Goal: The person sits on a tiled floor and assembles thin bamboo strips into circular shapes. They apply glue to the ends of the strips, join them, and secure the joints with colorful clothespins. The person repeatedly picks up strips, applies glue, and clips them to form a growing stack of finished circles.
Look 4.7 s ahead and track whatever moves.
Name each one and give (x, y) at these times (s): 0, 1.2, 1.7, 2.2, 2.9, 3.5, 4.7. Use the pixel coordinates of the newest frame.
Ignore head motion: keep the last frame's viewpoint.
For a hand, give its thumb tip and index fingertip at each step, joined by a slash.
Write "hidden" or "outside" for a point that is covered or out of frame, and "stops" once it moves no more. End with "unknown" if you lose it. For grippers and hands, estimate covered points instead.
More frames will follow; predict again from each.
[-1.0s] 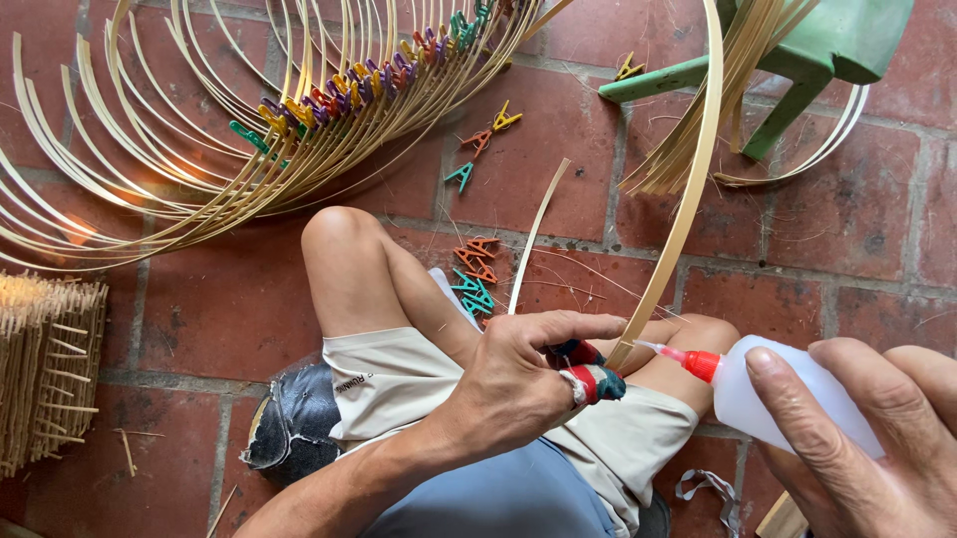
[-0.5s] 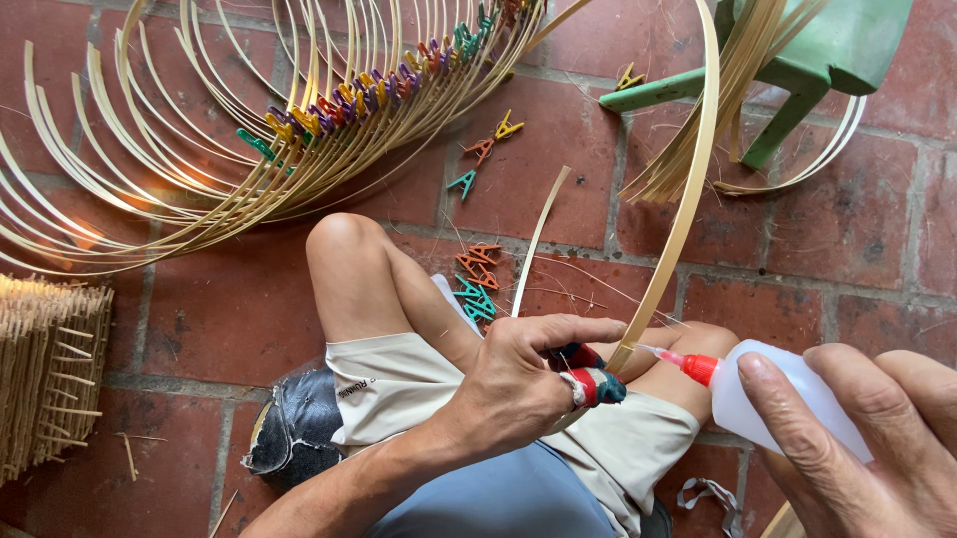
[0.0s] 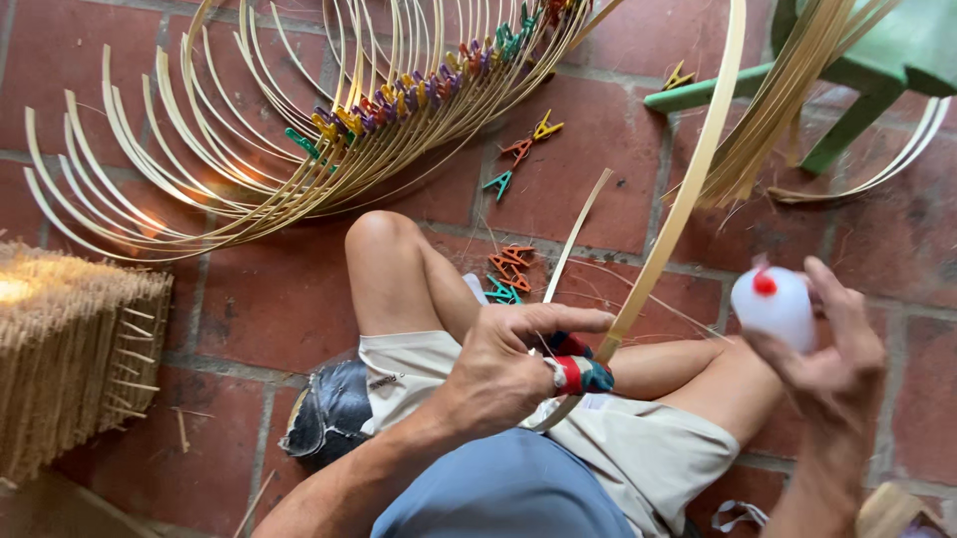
white glue bottle with red cap: (773, 306) (685, 270) stops
long curved bamboo strip: (661, 254) (624, 258) (654, 289) (613, 290) (676, 299) (752, 278) (137, 59)
teal clothespin: hidden (541, 281) (644, 402) (609, 421) (638, 440) (663, 472) hidden
orange clothespin: hidden hidden hidden hidden (652, 250) (614, 381) hidden
left hand: (592, 372)/(612, 323) (568, 397)/(578, 352) (585, 418)/(602, 376) (554, 435)/(573, 395) (585, 450)/(563, 400) (600, 469)/(596, 389) outside
right hand: (749, 333)/(815, 272) (537, 283)/(550, 256) (667, 422)/(669, 389) (573, 289)/(577, 276) (668, 253)/(675, 250) (598, 416)/(612, 365) (601, 323)/(603, 311)

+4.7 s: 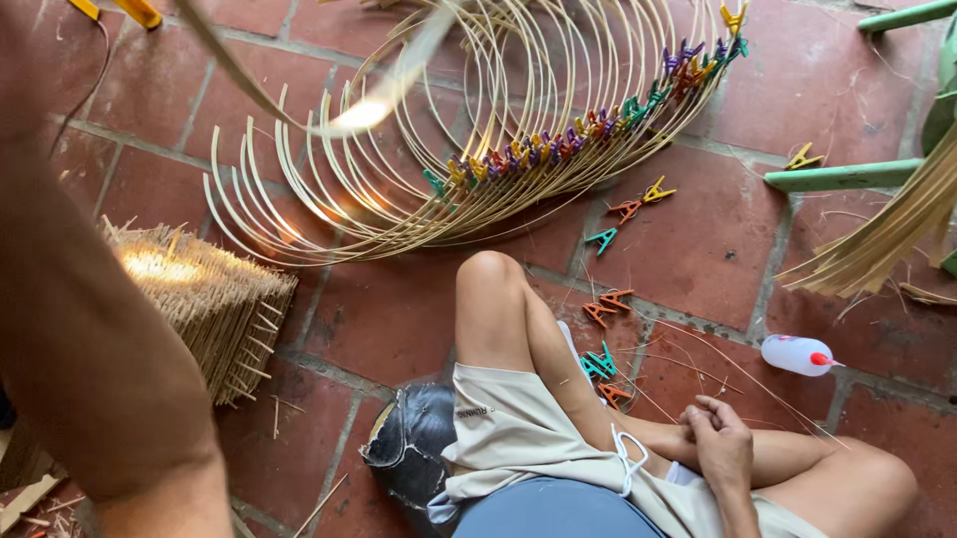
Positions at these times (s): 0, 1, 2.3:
orange clothespin: hidden (413, 175) (424, 192)
left hand: outside (388, 179)/(389, 161) (550, 315)/(562, 303)
right hand: (694, 403)/(698, 390) (737, 398)/(729, 394) outside

